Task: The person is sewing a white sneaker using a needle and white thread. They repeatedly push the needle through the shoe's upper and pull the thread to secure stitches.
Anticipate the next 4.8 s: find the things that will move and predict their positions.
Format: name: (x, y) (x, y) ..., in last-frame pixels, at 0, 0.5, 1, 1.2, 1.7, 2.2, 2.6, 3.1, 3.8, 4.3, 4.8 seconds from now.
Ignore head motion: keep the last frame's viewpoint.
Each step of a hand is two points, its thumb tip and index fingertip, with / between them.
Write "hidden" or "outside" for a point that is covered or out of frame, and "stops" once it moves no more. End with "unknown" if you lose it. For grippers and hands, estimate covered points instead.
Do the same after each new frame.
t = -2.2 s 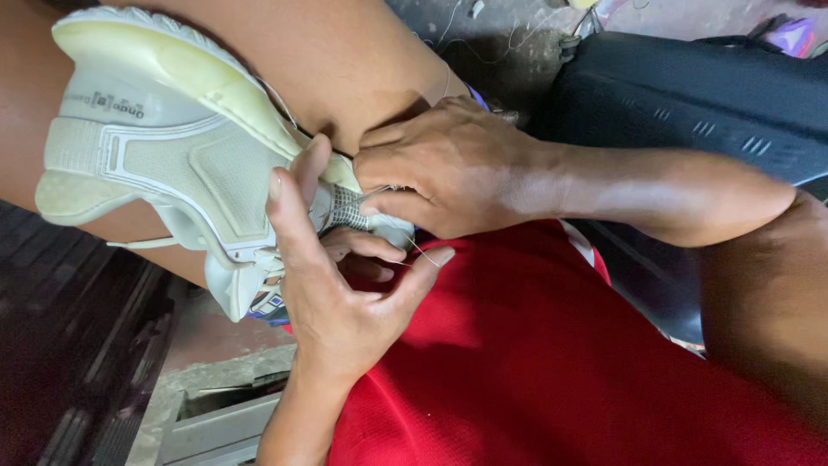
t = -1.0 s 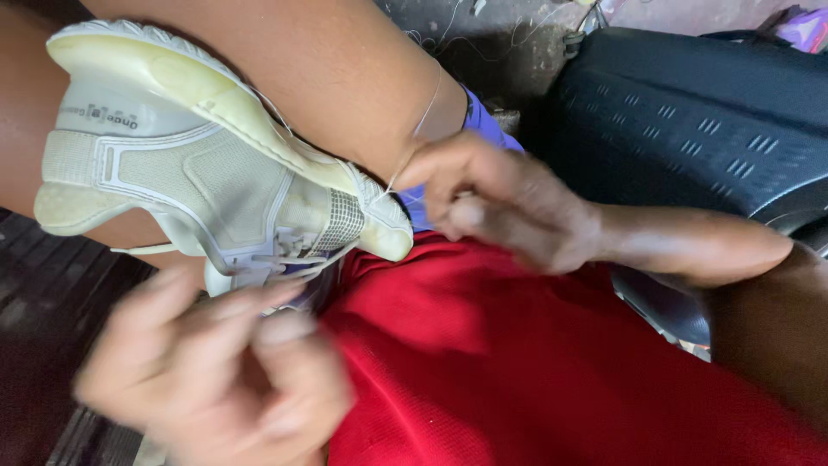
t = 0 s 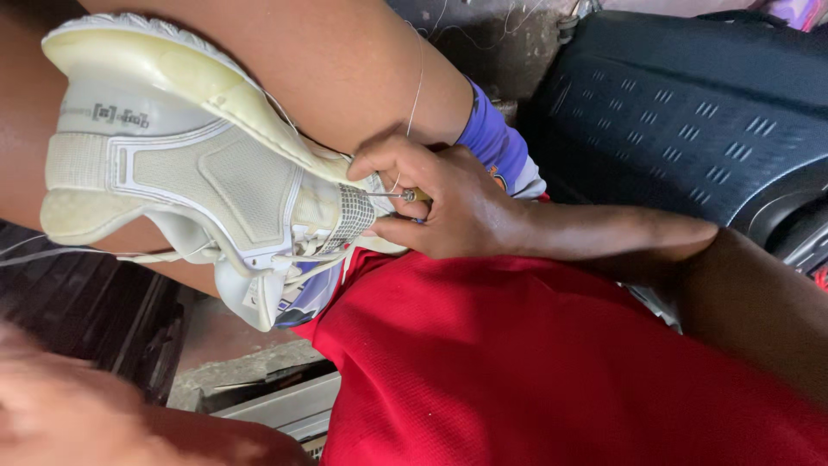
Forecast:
white sneaker: (217, 166) (206, 156) (255, 165) (254, 162) (242, 160) (210, 165) (207, 166) (259, 170) (260, 160) (238, 166) (205, 172)
sewing awl needle: (406, 195) (403, 196) (419, 189) (418, 184) (414, 182) (404, 192) (405, 191) (421, 189) (421, 186) (413, 190) (401, 200)
white thread: (418, 109) (413, 107) (52, 262) (128, 218) (74, 224) (412, 101) (414, 102) (166, 257) (195, 259) (89, 229) (415, 107)

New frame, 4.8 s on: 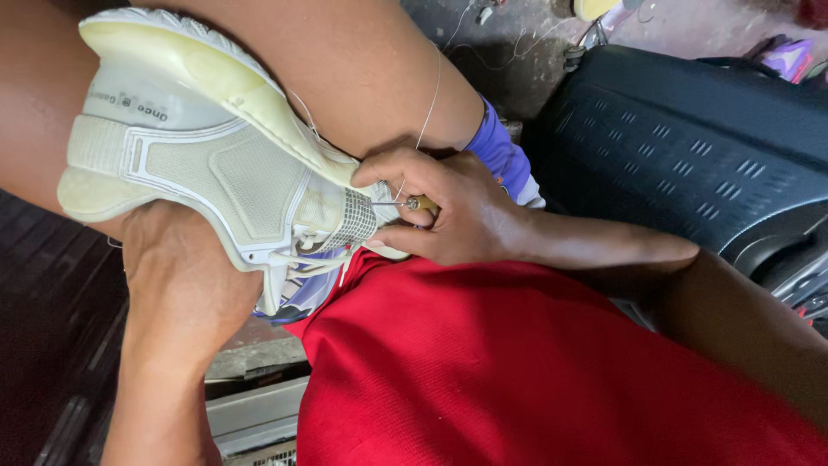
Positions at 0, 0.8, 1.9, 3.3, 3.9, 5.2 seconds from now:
white sneaker: (222, 162) (227, 160) (239, 172) (227, 180) (239, 168) (236, 167)
sewing awl needle: (410, 203) (413, 198) (486, 150) (457, 103) (420, 193) (399, 193)
white thread: (430, 114) (430, 116) (426, 190) (404, 131) (413, 102) (426, 115)
left hand: (272, 215)/(262, 199) (291, 215)/(268, 215) (302, 244)/(269, 199) (280, 247)/(255, 203) (323, 237)/(299, 215) (320, 220)/(302, 195)
right hand: (386, 237)/(363, 180) (391, 239)/(363, 166) (446, 182)/(478, 183) (450, 144)/(447, 147) (407, 209)/(404, 194) (450, 196)/(408, 183)

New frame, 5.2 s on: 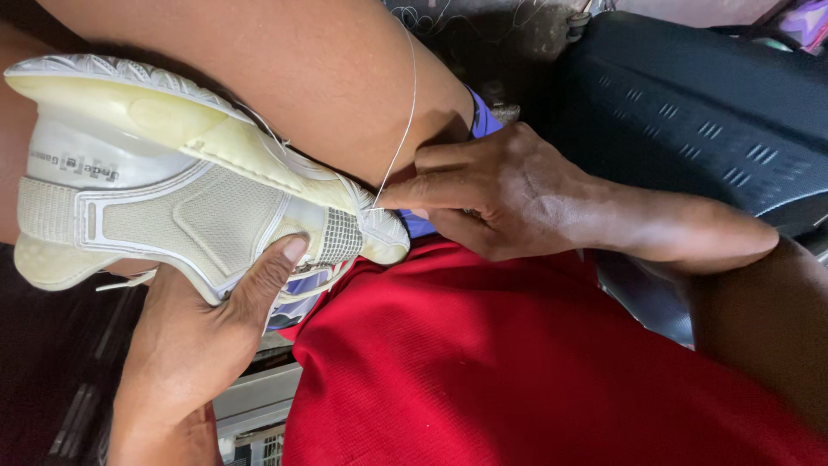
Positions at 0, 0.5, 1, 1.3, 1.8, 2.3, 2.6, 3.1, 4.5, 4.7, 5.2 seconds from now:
sewing awl needle: (378, 208) (366, 199) (354, 190) (347, 185) (383, 195) (421, 205) (425, 203) hidden hidden hidden (420, 176)
white thread: (406, 129) (406, 129) (406, 129) (406, 129) (406, 116) (407, 118) (416, 121) (417, 118) (382, 119) (398, 112) (394, 132)
left hand: (295, 246)/(277, 216) (290, 248)/(287, 229) (292, 254)/(283, 230) (296, 255)/(284, 228) (241, 304)/(221, 280) (251, 280)/(226, 267) (227, 288)/(205, 278) (140, 293)/(157, 287) (269, 237)/(260, 199) (264, 240)/(255, 206) (259, 247)/(249, 226)
right hand: (433, 207)/(386, 198) (441, 223)/(385, 193) (408, 220)/(395, 200) (387, 217)/(393, 207) (383, 225)/(390, 208) (390, 212)/(387, 199) (396, 214)/(394, 200) (397, 214)/(392, 203) (395, 227)/(381, 197) (389, 218)/(385, 192) (395, 206)/(435, 156)

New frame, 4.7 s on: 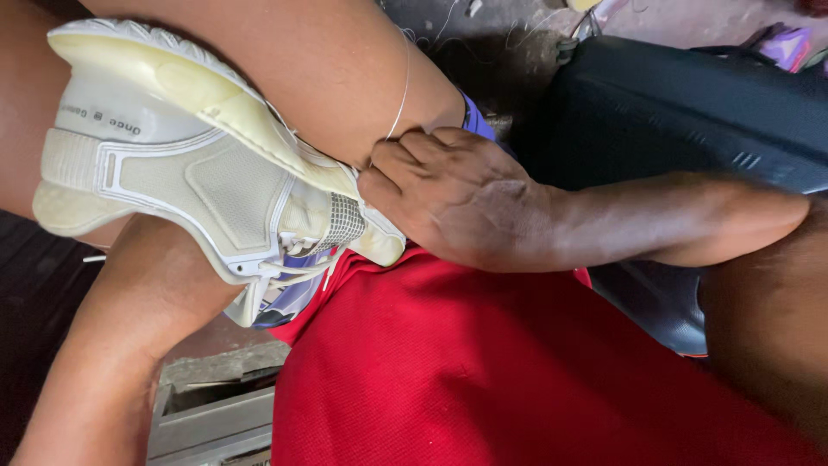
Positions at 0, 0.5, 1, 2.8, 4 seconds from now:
white sneaker: (213, 168) (210, 168) (208, 153) (221, 150) (215, 163)
white thread: (401, 106) (397, 126) (402, 125) (436, 137) (435, 136)
left hand: (268, 223)/(261, 193) (262, 229)/(254, 210) (309, 250)/(283, 246) (430, 241)/(326, 108) (435, 234)/(308, 107)
right hand: (389, 204)/(386, 180) (395, 193)/(435, 149) (428, 195)/(487, 145) (521, 60)/outside unknown

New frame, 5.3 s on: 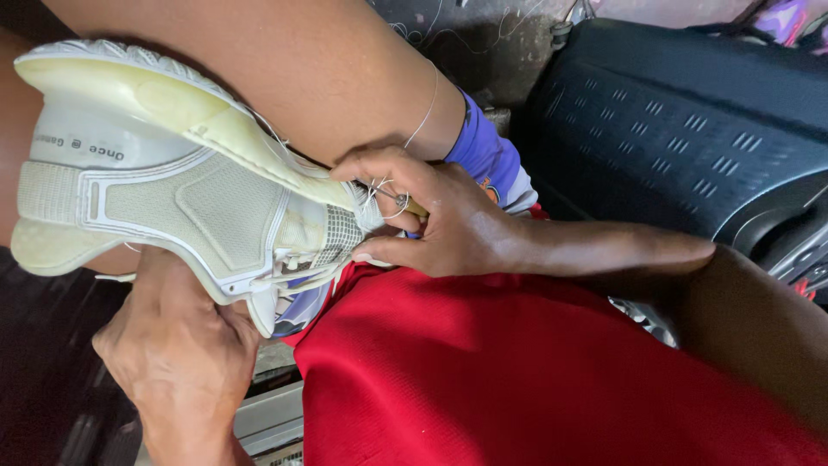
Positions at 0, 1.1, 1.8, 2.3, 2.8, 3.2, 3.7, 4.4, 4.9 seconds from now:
white sneaker: (201, 181) (191, 180) (209, 166) (195, 190) (244, 189) (238, 189) (234, 182) (201, 188) (197, 196)
sewing awl needle: (401, 201) (397, 202) (356, 192) (414, 200) (415, 180) hidden hidden hidden (384, 195)
white thread: (420, 126) (422, 129) (444, 101) (364, 195) (179, 271) (176, 273) (117, 266) (369, 196) (371, 201)
left hand: (237, 262)/(208, 257) (235, 259)/(214, 249) (191, 258)/(180, 266) (77, 318)/(59, 306) (155, 279)/(130, 289) (171, 291)/(135, 285) (75, 310)/(66, 300) (231, 260)/(215, 259) (234, 255)/(209, 257)
right hand: (368, 257)/(342, 173) (397, 255)/(361, 134) (356, 209)/(366, 192) (397, 225)/(389, 207) (403, 206)/(391, 187) (390, 211)/(360, 155) (391, 194)/(384, 169) (390, 220)/(377, 173) (393, 206)/(390, 186)

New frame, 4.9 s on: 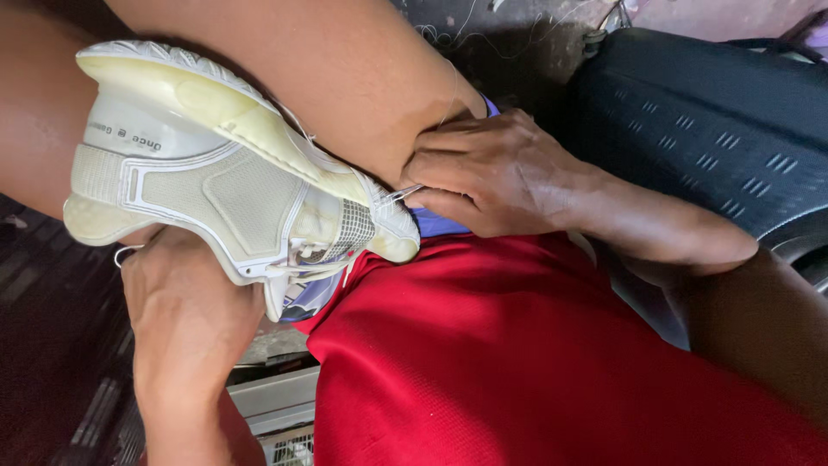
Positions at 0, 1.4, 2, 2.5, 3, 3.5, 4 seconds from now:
white sneaker: (235, 181) (266, 168) (250, 175) (254, 178) (252, 186) (247, 196) (253, 189)
sewing awl needle: (408, 192) (438, 159) (418, 162) (400, 164) (404, 152) (418, 143) hidden
white thread: (395, 197) (401, 189) (414, 188) (421, 101) (426, 85) (435, 90) (435, 129)
left hand: (264, 239)/(242, 239) (190, 252)/(155, 294) (245, 263)/(197, 263) (250, 246)/(187, 288) (246, 245)/(217, 246) (225, 248)/(200, 242) (277, 266)/(243, 251)
right hand: (415, 203)/(414, 183) (424, 186)/(426, 174) (440, 188)/(452, 175) (374, 209)/(394, 204) (368, 185)/(414, 190) (379, 166)/(422, 179) (528, 27)/(494, 44)

